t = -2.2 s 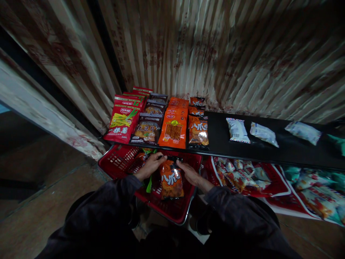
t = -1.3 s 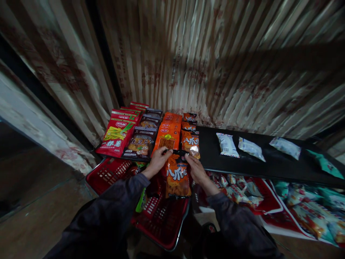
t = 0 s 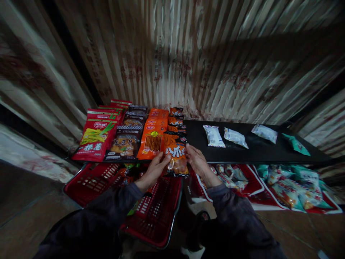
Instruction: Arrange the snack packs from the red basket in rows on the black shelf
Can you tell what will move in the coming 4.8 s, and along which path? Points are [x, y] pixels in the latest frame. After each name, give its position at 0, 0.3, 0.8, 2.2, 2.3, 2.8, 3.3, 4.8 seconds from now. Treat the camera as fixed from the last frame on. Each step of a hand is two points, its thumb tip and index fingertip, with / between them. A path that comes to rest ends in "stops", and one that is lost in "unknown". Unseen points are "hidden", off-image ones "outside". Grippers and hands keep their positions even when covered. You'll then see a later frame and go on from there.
orange snack pack with black top: [176, 156] [175, 150] [174, 148] [175, 141] [175, 143] [171, 145] [168, 147] [176, 162]
left hand: [172, 155]/[173, 153] [171, 151]/[171, 149] [170, 150]/[171, 147] [167, 159]/[168, 140] [168, 160]/[166, 141] [167, 153]/[164, 142] [166, 152]/[168, 145] [171, 161]/[173, 156]
right hand: [186, 144]/[183, 147] [182, 154]/[179, 149] [181, 153]/[180, 146] [175, 156]/[182, 140] [173, 158]/[181, 141] [168, 169]/[178, 143] [166, 167]/[171, 146] [186, 147]/[184, 148]

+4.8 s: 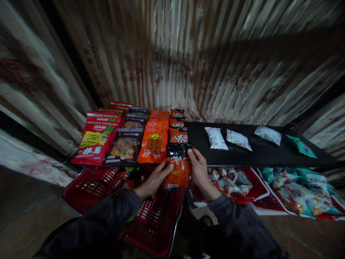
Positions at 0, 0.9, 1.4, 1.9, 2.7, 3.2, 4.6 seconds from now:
orange snack pack with black top: [177, 166] [166, 153] [167, 154] [168, 153] [171, 154] [176, 152] [183, 153]
left hand: [172, 165]/[174, 159] [159, 147]/[163, 147] [160, 148]/[164, 149] [161, 148]/[165, 148] [166, 151]/[171, 149] [169, 156]/[168, 148] [178, 166]/[177, 151]
right hand: [188, 150]/[186, 151] [176, 165]/[178, 151] [179, 162]/[178, 151] [180, 162]/[180, 150] [184, 164]/[178, 151] [185, 168]/[181, 149] [189, 160]/[184, 152]

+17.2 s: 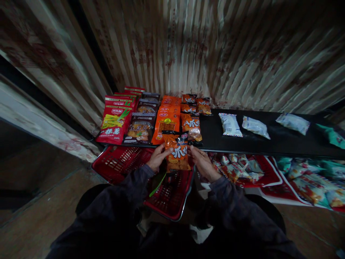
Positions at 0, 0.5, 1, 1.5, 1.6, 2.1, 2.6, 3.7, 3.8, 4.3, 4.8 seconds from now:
orange snack pack with black top: [177, 153] [173, 141] [177, 145] [168, 148] [168, 149] [164, 150] [164, 153] [175, 178] [176, 179] [181, 169] [181, 171]
left hand: [174, 149]/[175, 144] [169, 141]/[164, 136] [168, 144]/[164, 139] [170, 153]/[167, 143] [169, 152]/[167, 143] [159, 146]/[164, 145] [157, 147]/[165, 148] [177, 173]/[180, 169] [178, 174]/[182, 170] [174, 181]/[179, 167] [170, 185]/[178, 169]
right hand: [191, 147]/[186, 148] [183, 155]/[181, 145] [179, 161]/[185, 147] [173, 170]/[176, 162] [174, 170]/[176, 165] [174, 172]/[166, 174] [166, 181]/[159, 181] [183, 159]/[183, 160] [182, 160]/[184, 160] [189, 149]/[190, 149] [191, 145]/[191, 146]

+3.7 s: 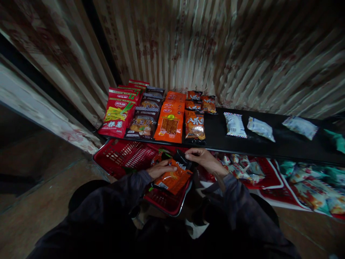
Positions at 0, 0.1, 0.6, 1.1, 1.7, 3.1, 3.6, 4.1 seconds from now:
orange snack pack with black top: [176, 175] [177, 175] [182, 166] [183, 167] [177, 150] [191, 146] [188, 145] [183, 148]
left hand: [178, 169]/[181, 166] [179, 171]/[183, 167] [175, 177]/[180, 163] [171, 181]/[180, 166] [169, 166]/[173, 157] [178, 159]/[181, 144] [180, 158]/[183, 145] [170, 143]/[166, 132]
right hand: [185, 156]/[185, 157] [184, 157]/[186, 157] [191, 146]/[192, 147] [194, 143]/[193, 144] [194, 149]/[191, 137] [199, 151]/[196, 143] [192, 159]/[183, 149] [187, 160]/[184, 149]

